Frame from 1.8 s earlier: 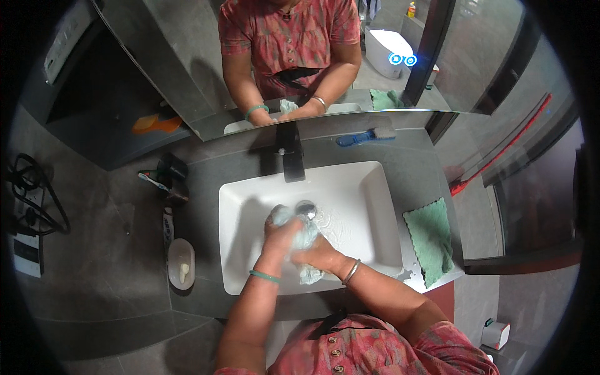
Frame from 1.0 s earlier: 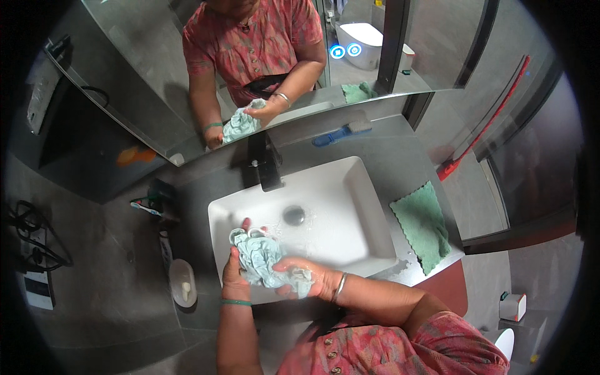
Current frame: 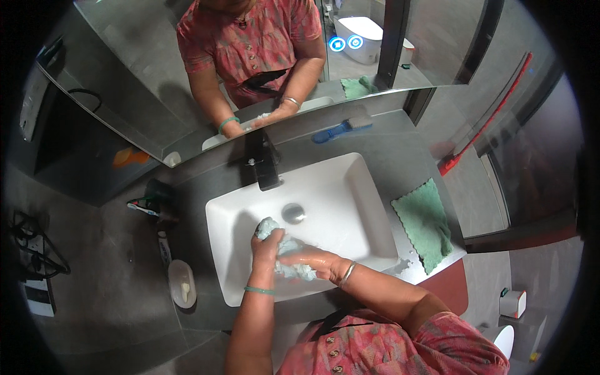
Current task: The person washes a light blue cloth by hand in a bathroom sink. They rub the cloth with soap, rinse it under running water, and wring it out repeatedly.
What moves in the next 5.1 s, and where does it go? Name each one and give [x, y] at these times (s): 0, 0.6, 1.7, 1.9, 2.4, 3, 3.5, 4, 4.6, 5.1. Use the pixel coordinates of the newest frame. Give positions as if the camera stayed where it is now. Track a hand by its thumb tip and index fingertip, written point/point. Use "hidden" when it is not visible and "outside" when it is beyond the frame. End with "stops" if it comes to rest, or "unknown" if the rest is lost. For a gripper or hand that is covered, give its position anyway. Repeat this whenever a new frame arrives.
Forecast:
light blue cloth: [284, 248] [277, 262] [297, 242] [336, 206] [346, 205] [331, 209] [333, 208] [342, 203] [338, 204] [306, 217]
left hand: [280, 231]/[277, 228] [241, 238]/[276, 214] [288, 226]/[289, 227] [281, 234]/[273, 227] [294, 231]/[293, 216] [278, 211]/[278, 208] [238, 147]/[248, 162] [265, 179]/[260, 187] [231, 155]/[230, 150] [265, 284]/[251, 269]
right hand: [283, 259]/[279, 260] [289, 263]/[270, 276] [293, 256]/[293, 247] [334, 221]/[334, 212] [350, 213]/[343, 213] [343, 217]/[335, 215] [344, 214]/[336, 209] [352, 208]/[344, 208] [351, 208]/[341, 208] [316, 220]/[315, 204]

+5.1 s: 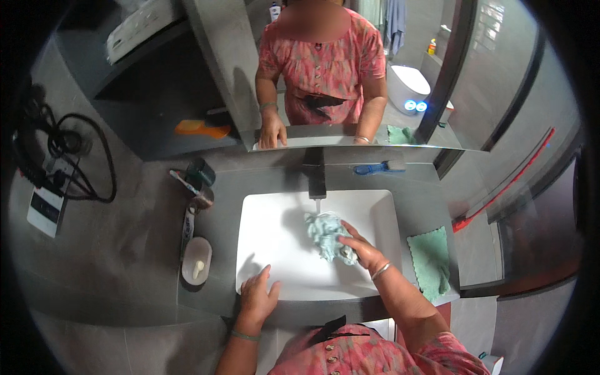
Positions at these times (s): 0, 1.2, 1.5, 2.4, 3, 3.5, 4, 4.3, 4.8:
light blue cloth: [329, 235] [319, 239] [317, 239] [322, 233] stops
left hand: [277, 283]/[268, 266] [268, 286]/[266, 278] [268, 286]/[267, 278] [267, 286]/[267, 278] [289, 267]/[282, 251] [295, 270]/[292, 261] [287, 262]/[284, 255] [259, 278]/[249, 261] [336, 306]/[333, 278]
right hand: [340, 238]/[340, 226] [310, 206]/[313, 205] [316, 236]/[320, 229] [343, 201]/[343, 201] [358, 271]/[358, 265] [360, 324]/[366, 287] [302, 287]/[310, 274] [342, 238]/[321, 244] [385, 233]/[350, 232]

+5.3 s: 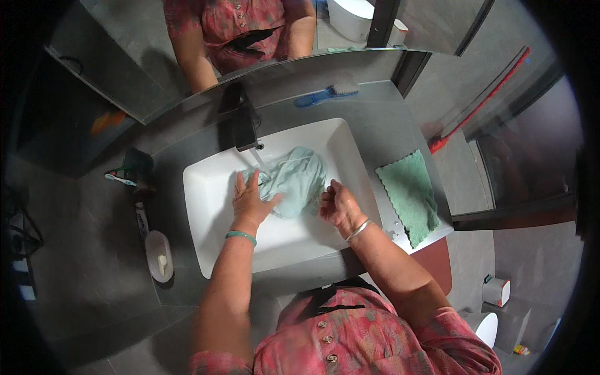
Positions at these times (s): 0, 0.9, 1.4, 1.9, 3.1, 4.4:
light blue cloth: [291, 182] [291, 179] [299, 191] [301, 201] [318, 196] [281, 191]
left hand: [276, 193]/[257, 173] [288, 206]/[282, 192] [303, 207]/[297, 196] [273, 179]/[258, 181] [349, 216]/[343, 209] [244, 188]/[233, 186]
right hand: [330, 180]/[326, 189] [338, 185]/[334, 187] [313, 182]/[298, 188] [314, 184]/[300, 184] [331, 177]/[305, 186] [325, 180]/[317, 189]

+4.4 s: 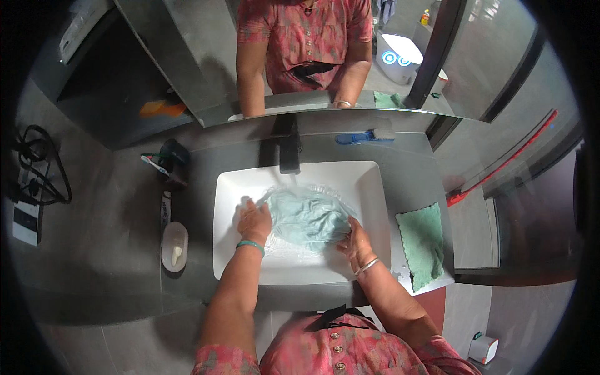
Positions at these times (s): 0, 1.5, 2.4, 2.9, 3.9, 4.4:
light blue cloth: [306, 216] [235, 209] [316, 224] [320, 218] [318, 219] [305, 217]
left hand: [271, 205]/[260, 200] [180, 168]/[181, 166] [282, 228]/[268, 211] [296, 229]/[296, 215] [277, 205]/[280, 211] [238, 193]/[247, 194]
right hand: [347, 215]/[338, 221] [364, 219]/[363, 214] [349, 221]/[365, 216] [338, 225]/[326, 240] [340, 209]/[326, 212] [319, 243]/[326, 255]

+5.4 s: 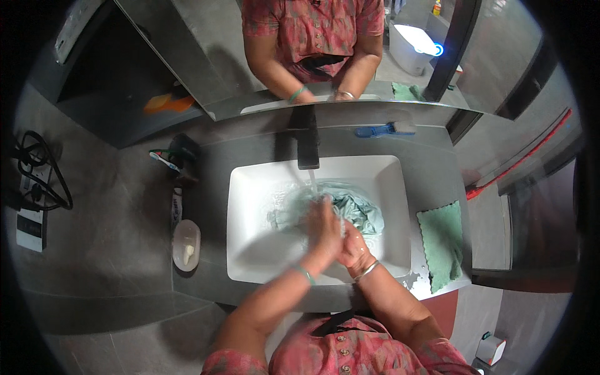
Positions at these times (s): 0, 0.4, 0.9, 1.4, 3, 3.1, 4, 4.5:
light blue cloth: [337, 208] [336, 209] [336, 209] [317, 211] [339, 213] [345, 218] [352, 225] [357, 232]
left hand: [338, 216]/[327, 195] [349, 220]/[340, 201] [332, 198]/[331, 209] [295, 211]/[287, 194] [340, 231]/[340, 229] [350, 243]/[350, 239] [368, 239]/[360, 229] [350, 218]/[349, 206]
right hand: [341, 218]/[325, 212] [350, 216]/[325, 211] [332, 217]/[314, 224] [337, 227]/[329, 236] [363, 208]/[342, 212] [362, 207]/[336, 208] [353, 219]/[337, 217] [327, 214]/[317, 211]

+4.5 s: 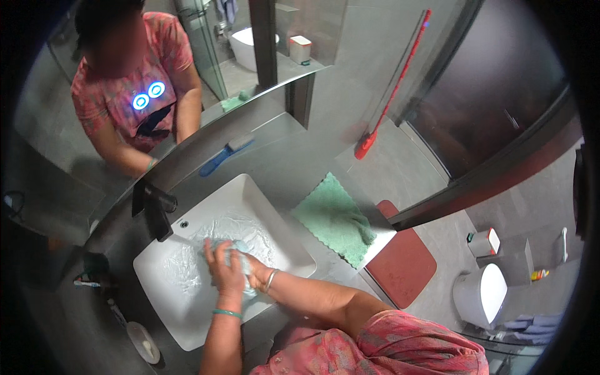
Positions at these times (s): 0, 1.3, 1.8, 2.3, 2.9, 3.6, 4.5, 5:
light blue cloth: [238, 265] [238, 250] [229, 257] [234, 245] [238, 241] [231, 243] stops
left hand: [236, 251]/[230, 241] [237, 287]/[219, 262] [200, 269]/[195, 264] [250, 254]/[241, 254] [242, 254]/[230, 251] [217, 267]/[212, 265] [301, 307]/[307, 287] [319, 273]/[322, 272]
right hand: [226, 255]/[218, 256] [260, 253]/[265, 243] [251, 259]/[252, 279] [236, 240]/[222, 252] [243, 244]/[234, 249] [247, 262]/[256, 266] [218, 254]/[221, 250] [229, 260]/[233, 259]

